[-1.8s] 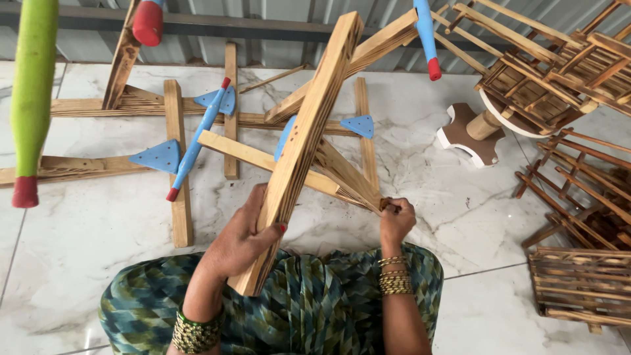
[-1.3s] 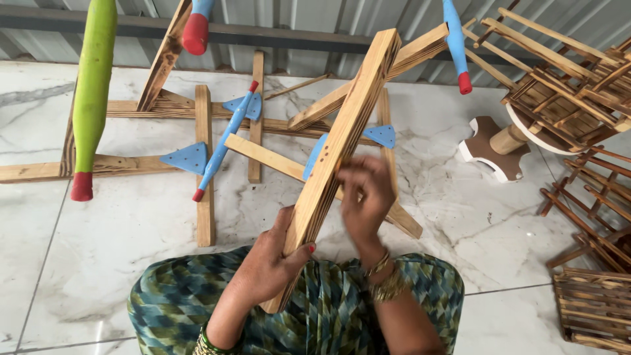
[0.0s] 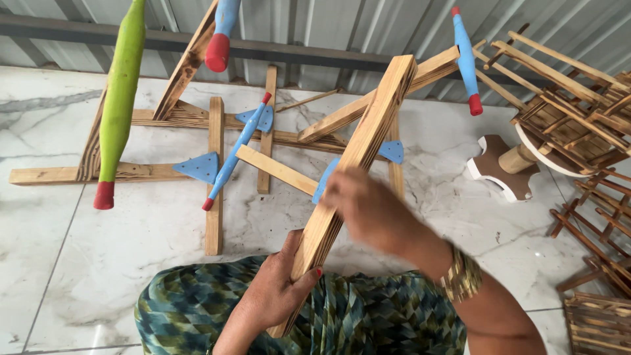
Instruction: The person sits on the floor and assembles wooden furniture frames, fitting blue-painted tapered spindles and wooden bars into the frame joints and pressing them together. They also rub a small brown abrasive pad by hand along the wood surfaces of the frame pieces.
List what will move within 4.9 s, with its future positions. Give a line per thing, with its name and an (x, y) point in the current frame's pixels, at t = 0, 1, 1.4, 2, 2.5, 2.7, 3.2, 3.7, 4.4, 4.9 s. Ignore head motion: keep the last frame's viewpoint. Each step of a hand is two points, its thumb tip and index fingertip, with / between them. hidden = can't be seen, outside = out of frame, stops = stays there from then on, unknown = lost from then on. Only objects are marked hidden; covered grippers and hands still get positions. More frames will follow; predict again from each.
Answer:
wooden walker frame with blue handle: (330, 187) (340, 193) (339, 202) (337, 197) (330, 190) (332, 189) (324, 180) stops
small brown abrasive pad: hidden hidden (406, 68) (389, 166) (392, 202) (415, 237) (359, 174) (389, 200) (395, 224) (374, 197)
left hand: (318, 273)/(307, 235) (314, 281)/(307, 243) (313, 296)/(307, 253) (312, 286)/(304, 249) (308, 260)/(300, 231) (311, 249)/(302, 223) (310, 226)/(303, 206) (311, 225)/(305, 205) (312, 225)/(310, 196) (319, 204)/(312, 186)
right hand: (342, 205)/(326, 205) (386, 138)/(376, 136) (413, 59)/(410, 54) (389, 138)/(385, 131) (399, 209)/(396, 210) (419, 237)/(413, 228) (365, 190)/(364, 186) (387, 206)/(395, 189) (399, 228)/(401, 223) (371, 199)/(378, 195)

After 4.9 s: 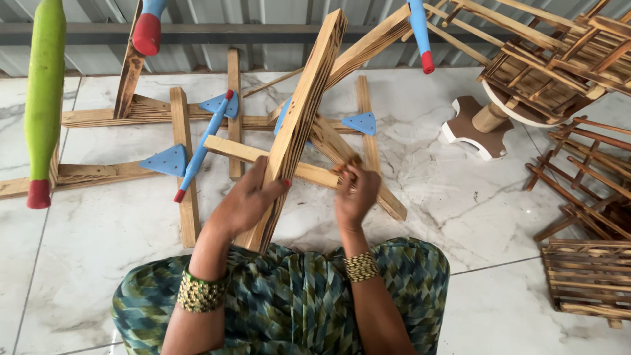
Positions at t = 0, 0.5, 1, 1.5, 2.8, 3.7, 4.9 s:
wooden walker frame with blue handle: (291, 158) (290, 157) (289, 156) (293, 153) (308, 184) (323, 198) (320, 179)
small brown abrasive pad: (347, 171) (369, 189) (386, 203) (341, 158) (386, 202) hidden (358, 196)
left hand: (286, 182)/(279, 165) (287, 181)/(279, 167) (284, 186)/(277, 167) (285, 179)/(279, 160) (311, 232)/(280, 174) (323, 241)/(309, 219) (255, 187)/(241, 181)
right hand: (345, 172)/(350, 168) (336, 188)/(335, 184) (391, 203)/(399, 201) (347, 161)/(349, 152) (393, 193)/(386, 189) (392, 197)/(391, 198) (360, 190)/(360, 186)

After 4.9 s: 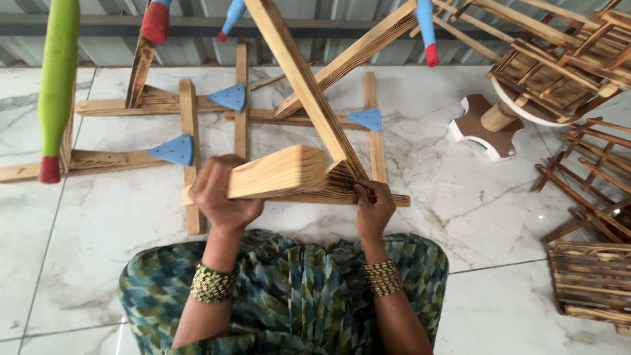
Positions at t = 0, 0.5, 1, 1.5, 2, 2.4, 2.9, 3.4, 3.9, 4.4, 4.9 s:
wooden walker frame with blue handle: (320, 170) (321, 167) (323, 160) (329, 172) (314, 192) (326, 204) (336, 205) (356, 209) (430, 198) (467, 209) (507, 235)
wooden walker frame with blue handle: (330, 74) (330, 74) (330, 74) (330, 74) (330, 74) (330, 74) (330, 74) (330, 74) (330, 74) (335, 67) (348, 73)
small brown abrasive pad: (361, 191) (299, 194) (291, 187) (370, 200) (338, 133) (297, 50) (351, 106) hidden hidden hidden hidden
left hand: (256, 175)/(242, 169) (298, 157)/(270, 152) (297, 146)/(262, 148) (263, 181)/(247, 175) (267, 226)/(249, 211) (282, 257)/(271, 242) (302, 244)/(283, 244) (325, 259)/(303, 256) (336, 204)/(323, 152) (355, 90)/(319, 48) (350, 86)/(350, 69)
right hand: (363, 185)/(363, 181) (306, 201)/(304, 196) (291, 199)/(289, 195) (373, 199)/(371, 189) (334, 185)/(334, 182) (301, 59)/(297, 53) (357, 129)/(350, 115) (386, 135)/(378, 131) (493, 130)/(514, 125) (511, 153)/(542, 150) (551, 175)/(580, 177)

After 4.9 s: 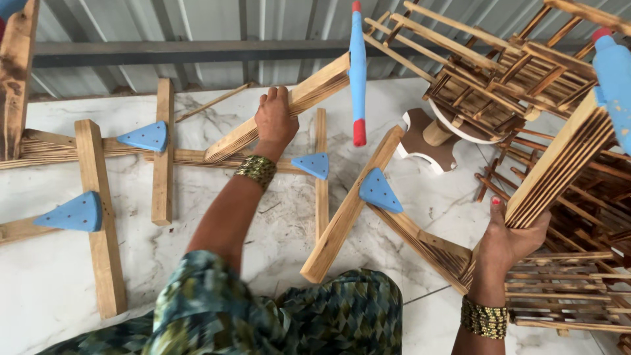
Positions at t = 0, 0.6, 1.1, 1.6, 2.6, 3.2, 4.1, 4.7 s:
wooden walker frame with blue handle: (458, 256) (439, 230) (409, 216) (412, 215) (423, 210) stops
wooden walker frame with blue handle: (281, 110) (231, 169) (200, 163) (205, 129) (223, 186) (244, 187) (204, 213) (162, 236)
small brown abrasive pad: hidden hidden hidden hidden hidden (353, 227) (126, 265) (290, 205)
left hand: (289, 112)/(287, 96) (254, 135)/(254, 127) (197, 110)/(187, 97) (185, 41)/(184, 46) (252, 158)/(246, 134) (265, 190)/(271, 167) (92, 234)/(145, 229) (103, 230)/(149, 206)
right hand: (492, 199)/(518, 200) (454, 187)/(476, 187) (417, 173)/(437, 177) (418, 171)/(438, 173) (407, 207)/(408, 204) (351, 224)/(360, 222) (163, 254)/(147, 233) (309, 211)/(295, 182)

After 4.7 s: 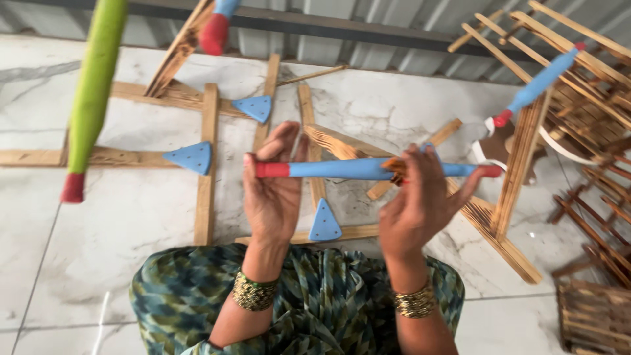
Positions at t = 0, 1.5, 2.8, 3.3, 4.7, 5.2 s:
wooden walker frame with blue handle: (330, 158) (357, 149) (348, 139) (336, 140) (363, 144) (355, 142)
small brown abrasive pad: (395, 170) (458, 133) (443, 130) (252, 137) hidden hidden
left hand: (242, 156)/(282, 144) (363, 156)/(360, 134) (271, 128)/(278, 118) (237, 141)/(269, 135) (350, 156)/(329, 137) (354, 153)/(330, 140)
right hand: (412, 179)/(407, 150) (469, 140)/(468, 126) (453, 140)/(449, 127) (263, 156)/(269, 140) (479, 139)/(464, 136) (476, 153)/(453, 144)

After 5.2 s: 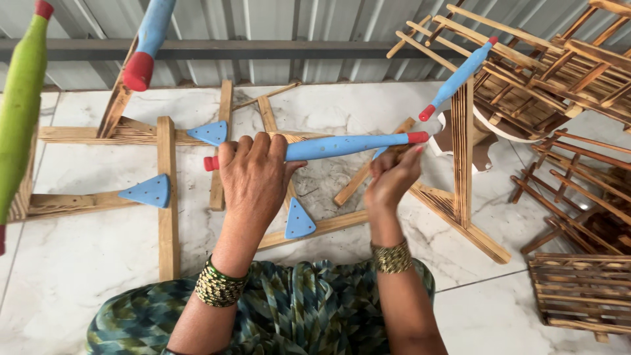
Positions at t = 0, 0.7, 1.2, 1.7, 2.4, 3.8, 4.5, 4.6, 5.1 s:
wooden walker frame with blue handle: (301, 153) (287, 153) (299, 152) (293, 153) (288, 153) (302, 139) (320, 137) (320, 139) (282, 143)
small brown abrasive pad: hidden hidden (405, 127) hidden hidden (406, 137) (401, 169) (380, 176) (267, 221)
left hand: (303, 163)/(276, 154) (254, 139)/(242, 77) (301, 146)/(293, 145) (306, 149)/(283, 152) (178, 151)/(197, 76) (285, 134)/(265, 111) (292, 102)/(281, 63) (284, 90)/(276, 47) (241, 113)/(257, 97)
right hand: (421, 147)/(400, 142) (230, 162)/(238, 138) (413, 133)/(415, 111) (322, 147)/(313, 140) (235, 159)/(231, 145) (414, 141)/(400, 142) (414, 177)/(393, 165) (392, 188)/(374, 171) (278, 224)/(261, 200)

